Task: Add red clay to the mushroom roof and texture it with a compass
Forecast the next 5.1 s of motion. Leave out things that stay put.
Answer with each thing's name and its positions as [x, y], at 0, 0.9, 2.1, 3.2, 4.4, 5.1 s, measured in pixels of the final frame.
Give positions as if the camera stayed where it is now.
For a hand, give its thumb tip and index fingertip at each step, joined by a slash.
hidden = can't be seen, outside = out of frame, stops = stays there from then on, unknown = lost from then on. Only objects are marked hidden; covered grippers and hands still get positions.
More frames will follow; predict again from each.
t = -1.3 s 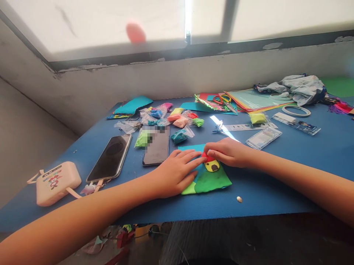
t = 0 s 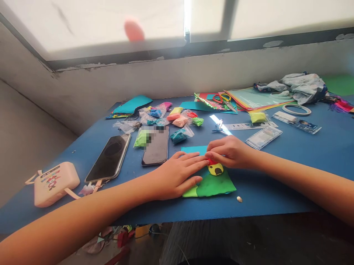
teal card with clay mushroom house: [207, 172] [207, 172] [203, 149] [197, 146] [200, 154] [201, 157]
clear plastic compass case: [264, 137] [264, 137] [264, 137] [264, 137] [265, 138] [239, 124]
left hand: [201, 180]/[209, 164] [200, 178]/[210, 165] [185, 146]/[186, 151] [197, 156]/[190, 157] [196, 152]/[188, 163] [200, 157]/[190, 165]
right hand: [208, 155]/[212, 163] [208, 164]/[212, 163] [231, 144]/[219, 149] [218, 136]/[233, 144] [248, 134]/[246, 130] [241, 132]/[246, 126]

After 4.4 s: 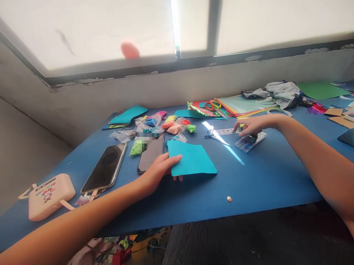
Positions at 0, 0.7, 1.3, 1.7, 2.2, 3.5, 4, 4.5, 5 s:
clear plastic compass case: [251, 141] [227, 129] [195, 161] [195, 161] [195, 157] [193, 156] [194, 158] stops
left hand: [186, 156]/[181, 167] [190, 161]/[182, 170] [195, 169]/[173, 141] [194, 172]/[187, 155] [194, 166]/[187, 155] [190, 166]/[184, 155] [191, 170]/[185, 156] stops
right hand: [236, 137]/[235, 134] [229, 136]/[234, 130] [199, 170]/[203, 158] [201, 167]/[203, 160] [205, 160]/[202, 160] [205, 160]/[199, 155] [201, 150]/[209, 151] [209, 155]/[199, 155] [207, 158]/[206, 158]

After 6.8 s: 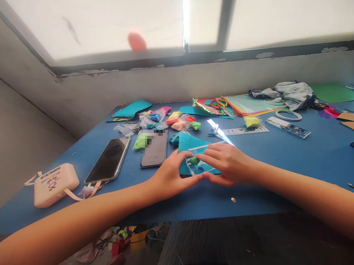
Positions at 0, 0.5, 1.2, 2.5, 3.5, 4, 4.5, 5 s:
right hand: [201, 175]/[197, 161] [203, 164]/[200, 162] [202, 166]/[195, 162] [203, 162]/[192, 159] [202, 170]/[200, 169] [204, 159]/[198, 154] [208, 159]/[204, 161] [204, 162]/[194, 159]

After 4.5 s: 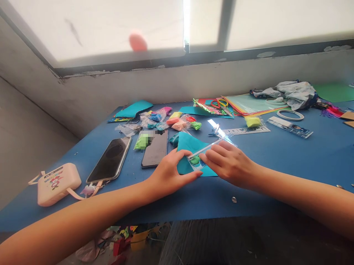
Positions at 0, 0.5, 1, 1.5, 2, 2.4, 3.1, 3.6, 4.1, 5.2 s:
small red clay lump: hidden hidden hidden [218, 142] [223, 141] hidden hidden [213, 145] [214, 146] [213, 150]
left hand: [199, 171]/[192, 157] [198, 172]/[192, 157] [199, 174]/[192, 158] [194, 167]/[187, 157] [192, 166]/[187, 157] [192, 167]/[187, 157] [196, 170]/[186, 159] stops
right hand: [208, 159]/[204, 161] [204, 162]/[194, 159] [204, 164]/[197, 159] [214, 145]/[210, 143] [218, 142]/[215, 145] [206, 161]/[218, 156] [212, 142]/[211, 144] [211, 147]/[210, 145] [212, 148]/[213, 148] [211, 145]/[216, 154]

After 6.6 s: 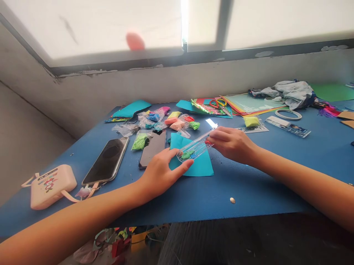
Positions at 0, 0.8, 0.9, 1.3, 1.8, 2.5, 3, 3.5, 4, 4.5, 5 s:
small green clay lump: [186, 155] [185, 153] [185, 152] [185, 152] [186, 149] stops
small red clay lump: [210, 141] [210, 134] [210, 133] [209, 136] [211, 132] [213, 133] [211, 136] [210, 134] [211, 137] [215, 137] [216, 138]
left hand: [191, 158]/[183, 157] [191, 158]/[184, 155] [190, 157]/[183, 153] [190, 158]/[182, 151] [190, 158]/[182, 148] [187, 154]/[183, 150] [188, 155]/[182, 148] [185, 150]/[182, 148] [186, 151]/[183, 149] [184, 150]/[181, 148] [180, 147]/[183, 150]
right hand: [208, 141]/[209, 143] [209, 137]/[207, 133] [209, 138]/[207, 132] [209, 139]/[207, 138] [209, 135]/[207, 127] [214, 138]/[213, 133] [211, 136]/[211, 137] [211, 139]/[207, 135] [214, 141]/[206, 138] [210, 141]/[208, 133] [211, 142]/[211, 138]

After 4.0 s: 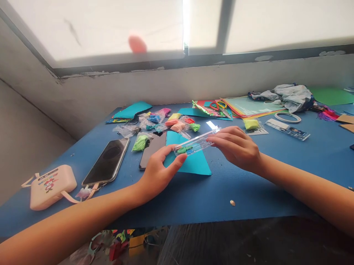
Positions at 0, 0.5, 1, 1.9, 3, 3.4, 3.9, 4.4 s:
teal card with clay mushroom house: [188, 155] [188, 156] [188, 158] [189, 158] [202, 167] [190, 146] [196, 136] [202, 147]
clear plastic compass case: [195, 144] [199, 145] [198, 146] [203, 138] [237, 138] hidden hidden hidden
small green clay lump: [183, 149] [186, 150] [185, 150] [190, 139] hidden hidden hidden hidden
small red clay lump: [212, 140] [216, 139] [217, 141] [222, 136] hidden hidden hidden hidden
left hand: [187, 153]/[183, 150] [185, 152]/[181, 150] [182, 149]/[184, 152] [169, 138]/[183, 154] [184, 172]/[200, 171] [176, 157]/[189, 152] [184, 153]/[182, 144] [199, 168]/[188, 173]
right hand: [215, 143]/[207, 140] [211, 143]/[209, 135] [212, 144]/[211, 140] [216, 139]/[217, 135] [207, 143]/[207, 144] [207, 142]/[204, 154] [210, 134]/[209, 141] [207, 144]/[210, 151]

